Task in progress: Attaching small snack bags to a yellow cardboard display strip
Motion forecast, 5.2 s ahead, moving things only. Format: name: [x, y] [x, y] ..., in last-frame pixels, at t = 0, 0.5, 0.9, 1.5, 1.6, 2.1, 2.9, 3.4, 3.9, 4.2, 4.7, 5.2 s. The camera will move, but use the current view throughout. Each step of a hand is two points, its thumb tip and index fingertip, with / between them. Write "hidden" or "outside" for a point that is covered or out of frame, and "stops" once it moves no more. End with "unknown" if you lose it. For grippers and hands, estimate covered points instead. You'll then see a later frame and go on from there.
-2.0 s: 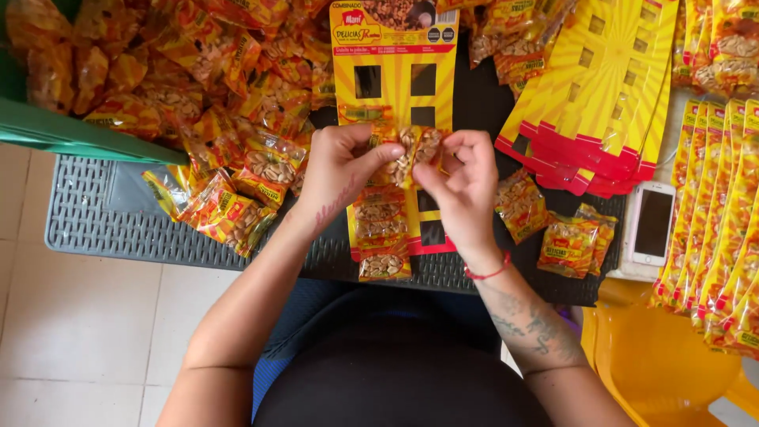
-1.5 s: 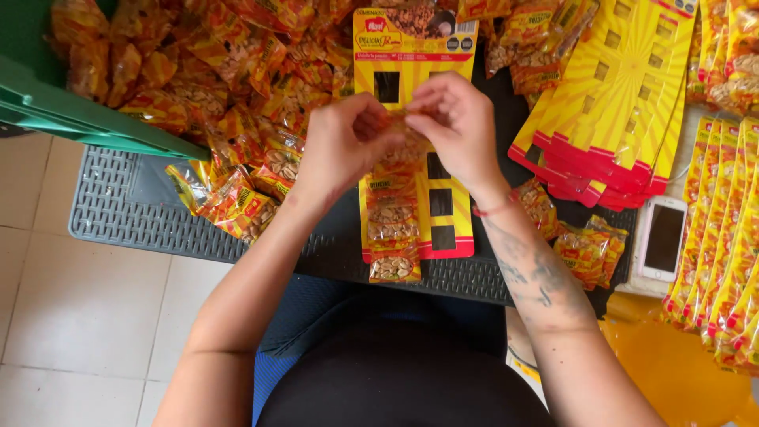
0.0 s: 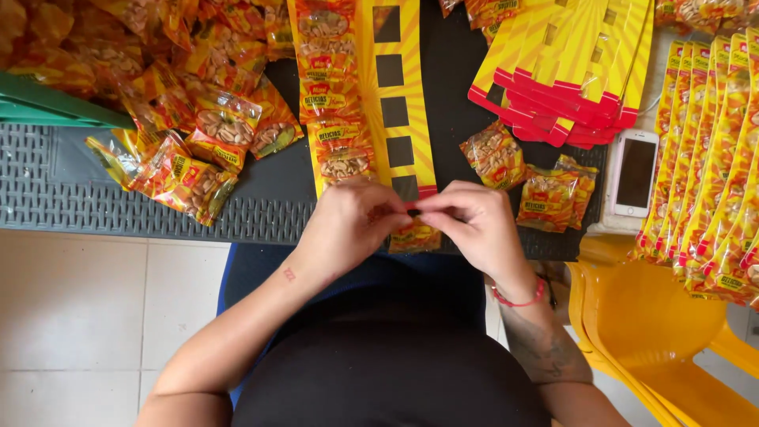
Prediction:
small orange peanut bag: [415, 234] [413, 211] [405, 218] stops
small orange peanut bag: hidden [435, 44] [409, 125] [422, 160] [417, 173] [412, 168] [400, 189] stops
small orange peanut bag: hidden hidden hidden hidden hidden hidden [412, 104] [398, 148] [398, 142] [397, 151] stops
small orange peanut bag: hidden hidden hidden hidden hidden hidden outside outside outside [405, 95] [413, 116] [400, 120]
left hand: [410, 222]/[404, 213] [432, 227]/[428, 178] [415, 142]/[418, 133] [396, 159]/[394, 169] [381, 151]/[372, 140] [380, 130]/[399, 114] [437, 132]/[427, 86] [386, 121]/[378, 118] [423, 149]/[414, 103] [412, 108]/[405, 81] [398, 138]/[379, 127] [381, 87]/[391, 75]
right hand: [416, 219]/[414, 209] [404, 69]/[438, 34] [429, 130]/[404, 125] [461, 156]/[490, 135] [441, 203]/[471, 158] [413, 139]/[424, 126] [449, 88]/[418, 107] [407, 115]/[410, 97] outside [414, 115]/[439, 69] [457, 96]/[461, 87] [406, 95]/[414, 84]

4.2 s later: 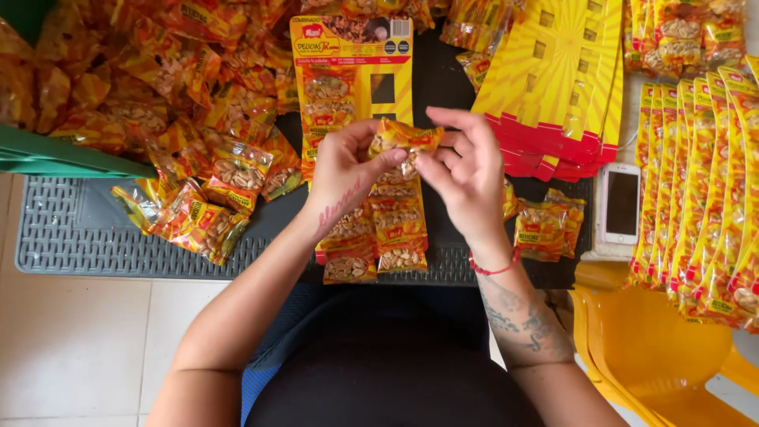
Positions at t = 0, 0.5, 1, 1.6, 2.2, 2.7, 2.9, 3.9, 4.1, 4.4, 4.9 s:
yellow cardboard display strip: [359, 133] [359, 133] [359, 133] [359, 133] [359, 133] [359, 133] [359, 133] [435, 56] [474, 39] outside outside
small orange peanut bag: [404, 145] [412, 161] [400, 162] [401, 142] hidden hidden hidden [501, 69] [501, 69] hidden hidden
small orange peanut bag: hidden hidden hidden outside [398, 138] [409, 159] [397, 117] [467, 44] [467, 44] hidden hidden
left hand: [411, 152]/[403, 128] [399, 178]/[381, 168] [382, 132]/[391, 122] [429, 162]/[418, 120] [404, 157]/[396, 154] [404, 140]/[396, 145] [376, 93]/[371, 101] [384, 25]/[385, 13] outside outside [494, 150]/[496, 51]
right hand: [413, 159]/[433, 119] [450, 140]/[453, 132] [405, 138]/[411, 128] outside [401, 134]/[416, 101] [435, 108]/[473, 110] [414, 75]/[447, 72] [458, 71]/[506, 25] [491, 120]/[547, 64] outside outside

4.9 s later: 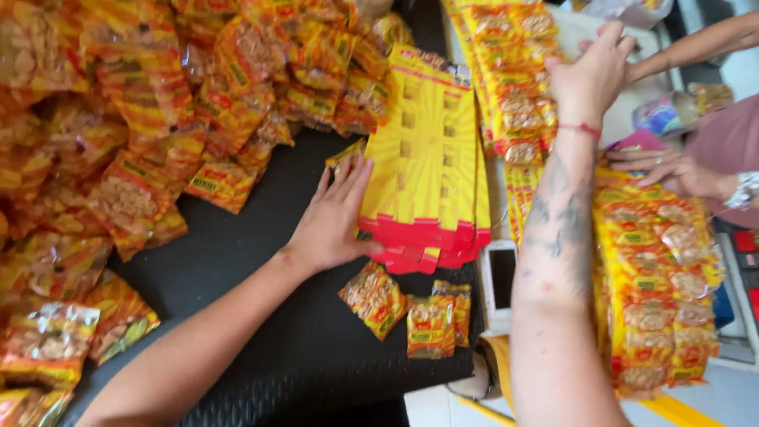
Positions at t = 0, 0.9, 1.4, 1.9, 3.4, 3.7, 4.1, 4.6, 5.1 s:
yellow cardboard display strip: [512, 65] [513, 122] [513, 122] [513, 122] [513, 122] [513, 122] [513, 122] [513, 122] hidden
yellow cardboard display strip: hidden [416, 159] [452, 164] [427, 228] hidden [492, 414] [325, 350] [226, 356] [226, 356]
bunch of yellow display strips: [427, 148] [427, 148] [395, 174] [441, 113] [352, 280] stops
small orange peanut bag: hidden hidden hidden hidden hidden [199, 231] [226, 185] [149, 371] outside
left hand: [385, 255]/[369, 163] [383, 240]/[381, 188] [378, 147]/[410, 158] [414, 131]/[415, 142] [374, 15]/outside [187, 221]/[186, 198] [194, 187]/[218, 169] [143, 381]/[161, 378] outside
right hand: [539, 70]/[585, 44] [415, 198]/[417, 179] [409, 260]/[404, 275] [369, 286]/[384, 273] unknown

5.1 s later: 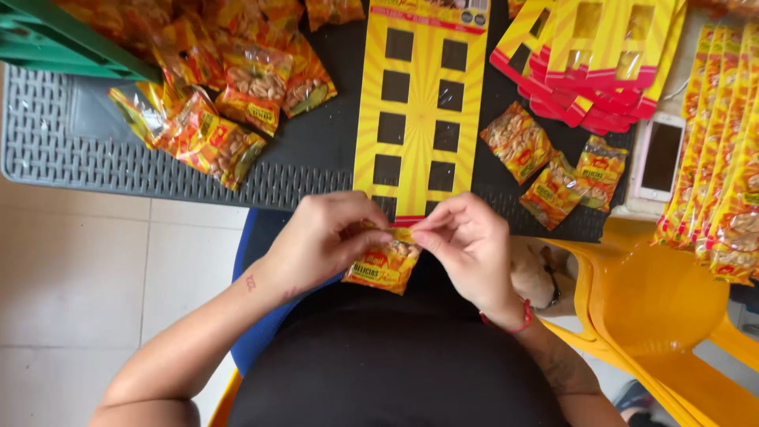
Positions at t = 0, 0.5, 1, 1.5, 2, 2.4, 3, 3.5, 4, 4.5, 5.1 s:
small orange peanut bag: [383, 261] [366, 215] [378, 210] stops
small orange peanut bag: hidden hidden outside [383, 115] [373, 127] [385, 194] [380, 164] [380, 182] stops
small orange peanut bag: hidden hidden hidden hidden hidden hidden hidden [409, 46] [381, 187] [386, 124] [387, 131]
left hand: [390, 233]/[388, 227] [368, 176]/[359, 170] outside [359, 106]/[355, 102] [333, 121]/[304, 125] [386, 196]/[378, 137] [344, 85]/[366, 49] [367, 32]/[376, 42] [406, 173]/[402, 180] [380, 106]/[366, 101] outside
right hand: [414, 230]/[431, 215] [373, 220]/[373, 199] [403, 159]/[399, 116] [431, 111]/[411, 108] [420, 139]/[415, 131] [409, 173]/[409, 176] [368, 183]/[369, 162] [418, 97]/[421, 77] [448, 186]/[417, 131] [409, 103]/[410, 80] [406, 95]/[400, 77]

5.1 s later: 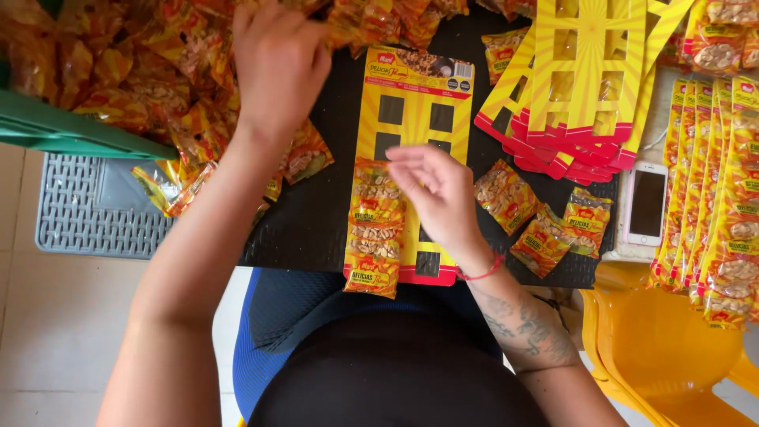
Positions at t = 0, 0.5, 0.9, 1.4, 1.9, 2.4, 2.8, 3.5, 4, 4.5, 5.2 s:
small orange peanut bag: [332, 30] [363, 160] [382, 188] [375, 153] stops
small orange peanut bag: hidden hidden hidden [361, 12] outside [390, 116] [385, 188] [386, 155] [389, 107] [376, 109] [376, 109]
small orange peanut bag: hidden hidden hidden hidden hidden [436, 64] [432, 72] [475, 34] [480, 4] [407, 163] [421, 291]
left hand: [314, 46]/[320, 50] [364, 168]/[341, 159] [385, 188]/[378, 161] [358, 88]/[365, 51] outside [366, 112]/[359, 105] [377, 169]/[373, 170] [371, 120]/[361, 99] [436, 196]/[430, 133] [415, 152]/[420, 140] [412, 264]/[409, 258]
right hand: [394, 168]/[388, 151] [394, 148]/[382, 155] [393, 179]/[395, 174] [363, 175]/[361, 138] [395, 109]/[395, 85] [412, 125]/[415, 123] [415, 88]/[427, 60] [396, 122]/[396, 122] [482, 26]/[487, 14] [424, 181]/[437, 146] [431, 263]/[432, 256]

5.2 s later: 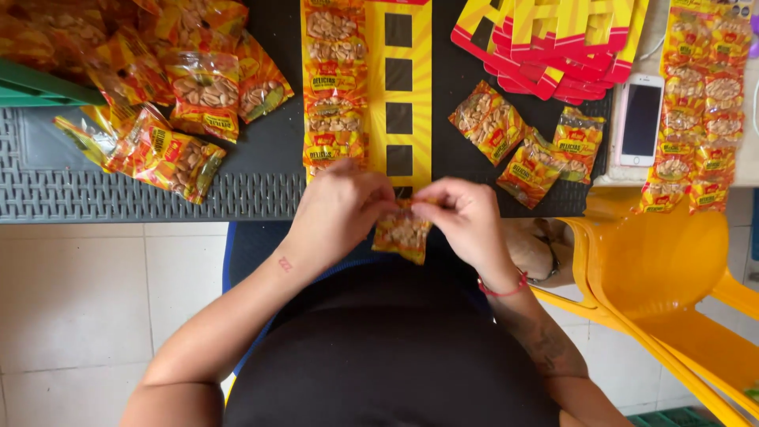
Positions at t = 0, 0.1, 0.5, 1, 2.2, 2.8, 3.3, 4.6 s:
small orange peanut bag: [402, 232] [402, 223] [419, 193] [423, 200] [406, 239] [392, 210] stops
small orange peanut bag: hidden hidden hidden hidden hidden hidden outside [398, 163]
left hand: [392, 207]/[388, 200] [390, 193]/[383, 189] [416, 221]/[396, 159] [412, 196]/[405, 183] [399, 217]/[402, 185] outside outside [361, 37]/[364, 8]
right hand: [412, 204]/[413, 196] [413, 191]/[417, 181] [450, 172]/[460, 172] [426, 212]/[470, 180] [418, 212]/[419, 205] [379, 223]/[376, 187] [416, 144]/[412, 133] [378, 187]/[386, 168]

